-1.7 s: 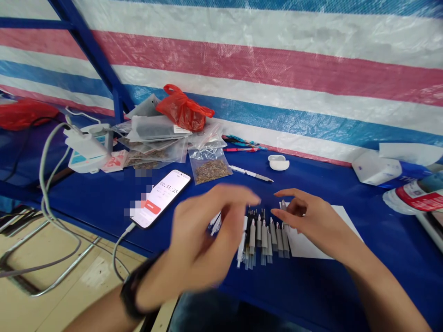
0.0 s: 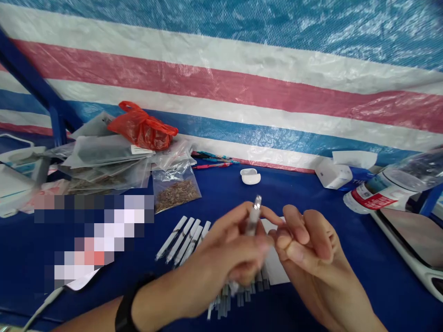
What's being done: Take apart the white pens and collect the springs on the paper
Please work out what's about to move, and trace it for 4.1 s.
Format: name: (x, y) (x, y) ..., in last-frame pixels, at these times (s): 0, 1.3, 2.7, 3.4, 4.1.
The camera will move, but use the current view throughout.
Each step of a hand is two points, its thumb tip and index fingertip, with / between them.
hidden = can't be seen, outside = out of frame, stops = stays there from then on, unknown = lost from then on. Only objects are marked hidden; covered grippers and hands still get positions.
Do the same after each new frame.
white pen barrel: (248, 237) (246, 251) (252, 231) (267, 233) (259, 253)
grey pen grip with metal tip: (255, 214) (246, 214) (272, 217) (280, 214) (286, 221)
left hand: (268, 231)/(273, 226) (267, 216)/(289, 236) (274, 230)/(266, 244) (270, 219)/(256, 251) (274, 227)/(262, 268)
right hand: (288, 243)/(319, 264) (268, 247)/(287, 283) (274, 211)/(279, 219) (285, 202)/(275, 218) (276, 216)/(279, 251)

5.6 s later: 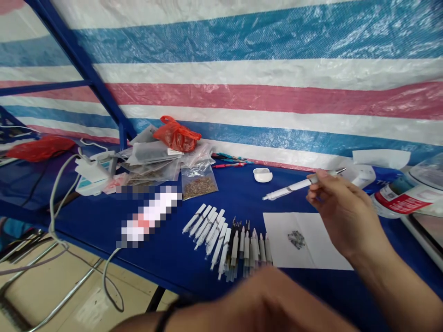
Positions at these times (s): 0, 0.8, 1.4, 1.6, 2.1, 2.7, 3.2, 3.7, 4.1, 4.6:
white pen barrel: (285, 191) (260, 205) (257, 203) (257, 203) (260, 203) (260, 204) (243, 190) (243, 199) (248, 210) (244, 202)
grey pen grip with metal tip: (322, 177) (275, 203) (271, 200) (271, 201) (274, 200) (278, 199) (278, 225) (266, 248) stops
black ink refill: hidden hidden hidden hidden hidden hidden (258, 181) (263, 191) (267, 204) (264, 193)
small metal spring: hidden hidden hidden hidden hidden hidden (265, 177) (272, 187) (277, 200) (273, 188)
left hand: outside (261, 208)/(253, 213) (258, 207)/(260, 203) (259, 207)/(260, 205) (260, 207)/(261, 204) (263, 205)/(266, 219) (251, 190)/(254, 199) (256, 197)/(260, 206) (265, 208)/(264, 219) (258, 198)/(261, 206)
right hand: (312, 168)/(316, 182) (265, 205)/(266, 194) (272, 201)/(278, 184) (274, 199)/(280, 188) (275, 201)/(281, 184) (281, 201)/(290, 185) (270, 212)/(280, 212) (260, 215)/(262, 220) (279, 193)/(283, 200) (267, 209)/(281, 223)

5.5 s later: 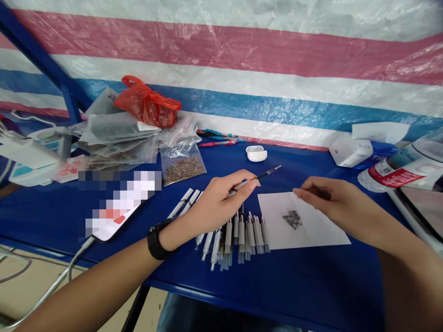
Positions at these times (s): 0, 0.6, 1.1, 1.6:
white pen barrel: (241, 185) (230, 173) (212, 162) (214, 164)
black ink refill: (264, 174) (301, 170) (235, 228) (236, 229)
left hand: (256, 183)/(258, 191) (240, 173)/(244, 177) (215, 160)/(217, 159) (219, 162)/(220, 163)
right hand: (290, 190)/(305, 205) (329, 151)/(320, 166) (226, 196)/(243, 218) (236, 196)/(244, 217)

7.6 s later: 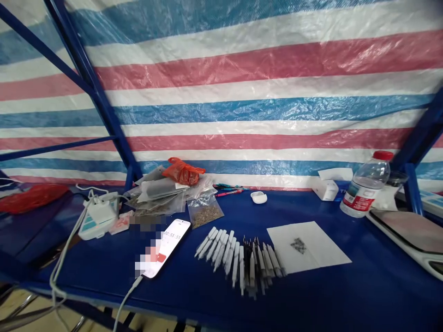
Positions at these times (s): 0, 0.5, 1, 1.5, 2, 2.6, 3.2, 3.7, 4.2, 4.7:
white pen barrel: (204, 242) (204, 242) (204, 241) (205, 241) (202, 230) (234, 196) (245, 212) (238, 203) (231, 195) (233, 197)
grey pen grip with metal tip: (276, 260) (276, 260) (276, 260) (274, 254) (284, 222) (300, 216) (290, 213) (273, 216) (258, 218) (242, 220)

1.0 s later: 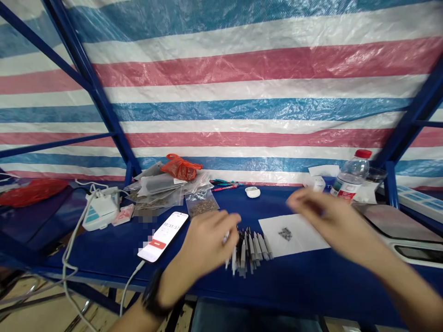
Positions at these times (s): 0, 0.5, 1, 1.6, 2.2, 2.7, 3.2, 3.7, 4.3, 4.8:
white pen barrel: (200, 234) (200, 234) (198, 224) (229, 193) (238, 207) (232, 199) (226, 192) (227, 193) (255, 206) (255, 212)
grey pen grip with metal tip: (265, 245) (263, 245) (273, 216) (288, 210) (279, 208) (263, 211) (250, 213) (235, 215) (315, 181) (285, 196)
black ink refill: hidden hidden hidden hidden hidden hidden hidden hidden (277, 186) (264, 198)
left hand: (226, 223)/(235, 223) (205, 219)/(203, 226) (202, 216)/(199, 217) (229, 188)/(233, 185) (245, 193)/(235, 206) (237, 194)/(229, 203) (230, 187)/(221, 199) (230, 188)/(221, 199) (254, 202)/(259, 199) (261, 203)/(266, 206)
right hand: (283, 208)/(284, 211) (266, 244)/(267, 250) (268, 216)/(272, 218) (281, 208)/(283, 211) (265, 203)/(272, 211) (233, 224)/(235, 225) (233, 225)/(238, 227) (233, 220)/(235, 222) (294, 170)/(297, 178) (275, 184)/(273, 190)

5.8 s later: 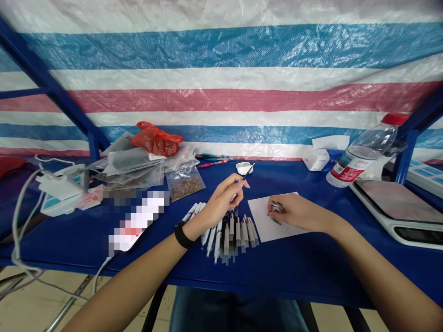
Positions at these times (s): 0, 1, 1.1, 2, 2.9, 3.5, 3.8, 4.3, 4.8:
white pen barrel: (234, 196) (264, 235) (265, 235) (262, 230) (267, 218) (257, 211) stops
grey pen grip with metal tip: (278, 207) (296, 189) (296, 189) (303, 184) (293, 190) (297, 182) (298, 180) (301, 173) (301, 174)
black ink refill: (247, 172) (278, 205) (279, 208) (276, 206) (277, 210) (273, 201) stops
small metal spring: (274, 215) (283, 193) (283, 194) (280, 199) hidden hidden hidden hidden hidden
left hand: (246, 181)/(246, 190) (275, 214)/(261, 251) (276, 215)/(261, 254) (273, 210)/(262, 244) (278, 218)/(285, 233) (269, 208)/(278, 209) (270, 206)/(273, 219) stops
right hand: (270, 214)/(271, 217) (283, 190)/(280, 197) (283, 190)/(281, 197) (309, 164)/(291, 183) (277, 187)/(268, 183) (288, 180)/(286, 172) (293, 175)/(288, 169) (299, 166)/(297, 169) (297, 163)/(297, 169)

